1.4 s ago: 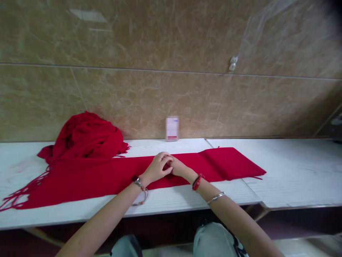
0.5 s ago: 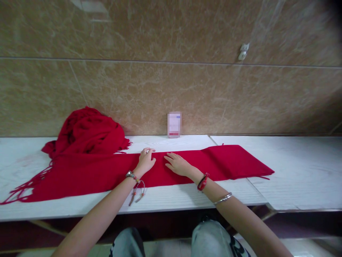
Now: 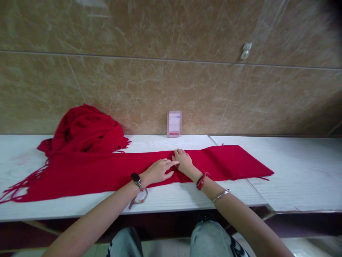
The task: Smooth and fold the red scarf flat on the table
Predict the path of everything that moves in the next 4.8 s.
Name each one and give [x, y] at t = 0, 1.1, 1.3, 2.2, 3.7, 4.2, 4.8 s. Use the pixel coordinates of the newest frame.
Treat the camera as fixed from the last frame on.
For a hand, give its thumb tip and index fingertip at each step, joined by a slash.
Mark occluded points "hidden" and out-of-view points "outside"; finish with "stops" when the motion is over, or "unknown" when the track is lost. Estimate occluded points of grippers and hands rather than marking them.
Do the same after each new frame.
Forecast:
left hand: [171, 170]/[178, 163] [167, 171]/[179, 170] [164, 163]/[168, 155] [160, 161]/[157, 153] [165, 165]/[165, 154] unknown
right hand: [173, 156]/[174, 152] [175, 156]/[176, 153] [175, 156]/[176, 152] [171, 160]/[171, 151] [181, 166]/[180, 155] [200, 162]/[197, 155] [183, 172]/[177, 164]

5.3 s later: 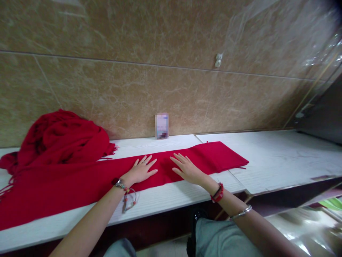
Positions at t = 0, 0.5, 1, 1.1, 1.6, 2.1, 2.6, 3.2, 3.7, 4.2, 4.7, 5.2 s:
right hand: [173, 170]/[170, 159] [188, 168]/[182, 165] [167, 172]/[164, 163] [173, 171]/[169, 165] [170, 169]/[167, 158] [186, 165]/[182, 158] [162, 176]/[158, 166] [163, 174]/[161, 162] [185, 164]/[184, 157] [154, 170]/[155, 160] [183, 160]/[184, 153] [155, 174]/[154, 163]

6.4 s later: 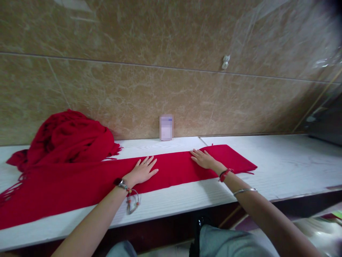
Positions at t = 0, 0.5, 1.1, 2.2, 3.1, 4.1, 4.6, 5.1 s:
right hand: [194, 159]/[189, 155] [202, 154]/[199, 148] [218, 152]/[214, 148] [215, 164]/[209, 160] [179, 167]/[176, 157] [175, 167]/[172, 160] [166, 170]/[162, 162] unknown

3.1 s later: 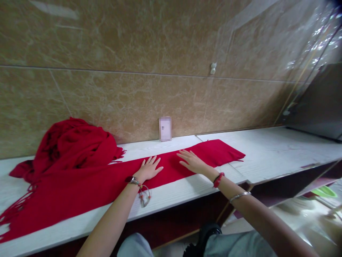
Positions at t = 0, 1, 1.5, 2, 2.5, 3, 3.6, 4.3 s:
right hand: [181, 162]/[178, 155] [178, 163]/[175, 157] [171, 166]/[166, 160] unknown

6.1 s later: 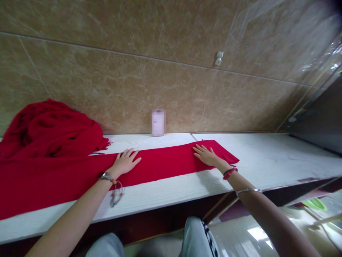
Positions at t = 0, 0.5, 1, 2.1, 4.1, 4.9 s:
left hand: [139, 159]/[137, 151] [138, 159]/[137, 150] [137, 159]/[137, 150] [141, 159]/[142, 151] [152, 144]/[152, 137] [146, 155]/[149, 149]
right hand: [196, 155]/[191, 152] [188, 153]/[183, 148] [200, 146]/[198, 141] [165, 164]/[162, 154] [165, 159]/[163, 150] [174, 159]/[170, 156]

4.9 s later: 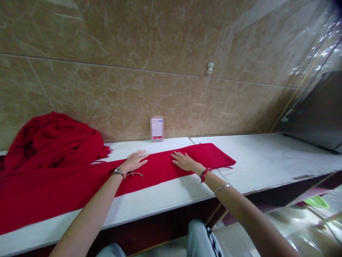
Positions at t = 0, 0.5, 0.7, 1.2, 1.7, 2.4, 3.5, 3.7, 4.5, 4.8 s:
long red fringed scarf: [126, 176] [126, 176] [126, 176] [126, 176] [126, 179] [126, 178] [177, 153] [185, 156] [185, 157] [183, 159]
left hand: [146, 162]/[149, 155] [146, 162]/[149, 156] [145, 162]/[148, 156] [146, 162]/[149, 156] [153, 158]/[153, 158] [154, 154]/[155, 155] [196, 123]/[197, 122] [210, 129]/[209, 129] unknown
right hand: [174, 164]/[170, 161] [203, 152]/[201, 147] [179, 174]/[174, 162] [175, 180]/[169, 172] unknown

